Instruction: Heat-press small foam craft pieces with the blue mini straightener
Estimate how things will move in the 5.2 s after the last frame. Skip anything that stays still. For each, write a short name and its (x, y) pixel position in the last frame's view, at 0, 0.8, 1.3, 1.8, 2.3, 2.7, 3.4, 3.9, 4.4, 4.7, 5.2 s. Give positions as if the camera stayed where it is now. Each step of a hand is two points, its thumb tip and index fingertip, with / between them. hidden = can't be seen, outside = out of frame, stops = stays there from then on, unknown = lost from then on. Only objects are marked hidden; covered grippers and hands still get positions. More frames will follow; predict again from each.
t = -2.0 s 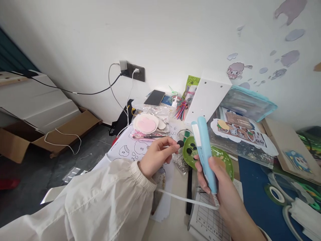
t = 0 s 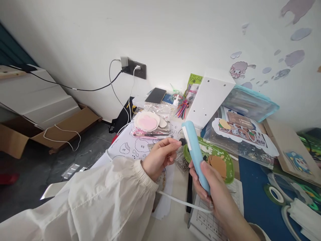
right hand: (200, 159)/(190, 168) (195, 161)/(189, 170) (199, 159)/(192, 170) (197, 161)/(188, 172) (193, 162)/(189, 174) (199, 159)/(192, 172) (196, 161)/(189, 174) (195, 162)/(190, 177) (198, 159)/(191, 172) (195, 161)/(190, 175) (199, 159)/(194, 172)

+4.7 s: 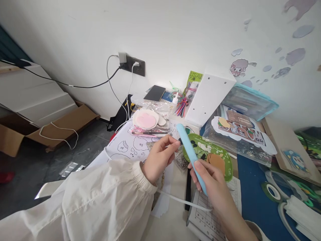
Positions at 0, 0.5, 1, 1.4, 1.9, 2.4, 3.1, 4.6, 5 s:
light blue mini straightener: (192, 157) (196, 156) (193, 158) (196, 156) (193, 157) (193, 158) (246, 152) (260, 151) (259, 151)
left hand: (181, 141)/(176, 148) (179, 140)/(176, 145) (181, 141)/(178, 147) (182, 143)/(177, 147) (182, 143)/(178, 149) (184, 145)/(179, 150) (185, 147)/(180, 152) (188, 149)/(189, 146) (195, 147)/(193, 145)
right hand: (194, 160)/(189, 174) (199, 157)/(193, 171) (195, 159)/(190, 173) (200, 157)/(194, 170) (197, 159)/(191, 172) (195, 160)/(191, 174) (247, 162)/(222, 158) (259, 166)/(232, 160) (259, 164)/(231, 159)

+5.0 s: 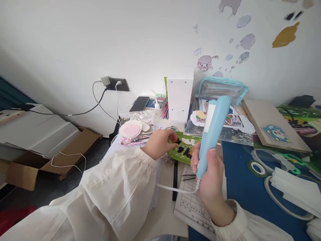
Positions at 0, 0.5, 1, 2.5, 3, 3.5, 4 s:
light blue mini straightener: (212, 135) (178, 144) (174, 152) (176, 150) (175, 152) (172, 154) (171, 155)
small dark green foam leaf: (178, 141) (160, 138) (159, 139) (160, 143) (161, 144) (163, 144) (159, 145)
left hand: (175, 144)/(174, 143) (160, 139)/(160, 140) (159, 141)/(158, 147) (157, 146)/(157, 146) (156, 149)/(160, 151) (154, 145)/(156, 145) (159, 143)/(158, 148)
right hand: (210, 147)/(195, 147) (183, 147)/(173, 155) (173, 152)/(172, 161) (177, 150)/(173, 160) (177, 152)/(171, 164) (172, 154)/(172, 167) (170, 155)/(172, 168)

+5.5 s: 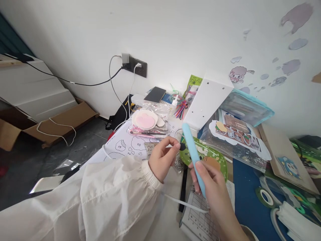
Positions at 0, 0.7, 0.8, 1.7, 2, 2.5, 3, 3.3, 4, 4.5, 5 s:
small dark green foam leaf: (183, 147) (181, 144) (181, 145) (181, 142) (182, 142) (180, 144) (182, 144) (179, 141) (181, 144) (178, 140) (180, 143)
right hand: (196, 160)/(190, 169) (192, 161)/(186, 172) (192, 162)/(187, 174) (196, 159)/(188, 166) (196, 159)/(188, 167) (191, 162)/(190, 176) (197, 161)/(193, 172) (197, 160)/(190, 167) (193, 161)/(191, 174) (196, 160)/(189, 166) (192, 161)/(187, 172)

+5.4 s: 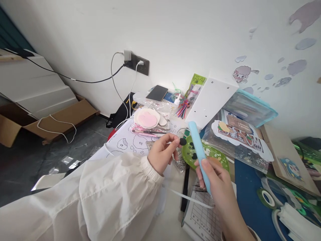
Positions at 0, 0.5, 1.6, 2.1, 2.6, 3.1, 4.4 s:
light blue mini straightener: (201, 157) (195, 157) (196, 158) (194, 159) stops
left hand: (182, 139)/(179, 144) (182, 139)/(178, 144) (172, 134)/(171, 146) (184, 141)/(181, 146) (181, 139)/(177, 145) (183, 142)/(179, 148) (182, 139)/(180, 142)
right hand: (201, 159)/(195, 169) (196, 160)/(193, 172) (198, 161)/(191, 170) (196, 162)/(190, 170) stops

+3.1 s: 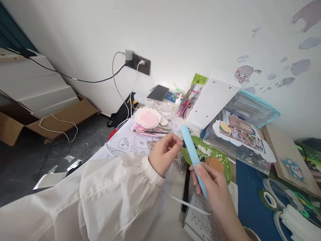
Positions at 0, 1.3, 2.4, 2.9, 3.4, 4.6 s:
light blue mini straightener: (194, 160) (195, 159) (197, 158) (199, 158) (197, 159) (238, 152)
left hand: (185, 142)/(180, 148) (184, 139)/(182, 142) (184, 141)/(179, 146) (174, 138)/(175, 144) (178, 142)/(180, 145) (187, 144)/(184, 148)
right hand: (196, 163)/(190, 171) (196, 162)/(190, 170) (198, 161)/(191, 168) (199, 160)/(192, 168) (198, 161)/(191, 170) (236, 162)/(217, 160)

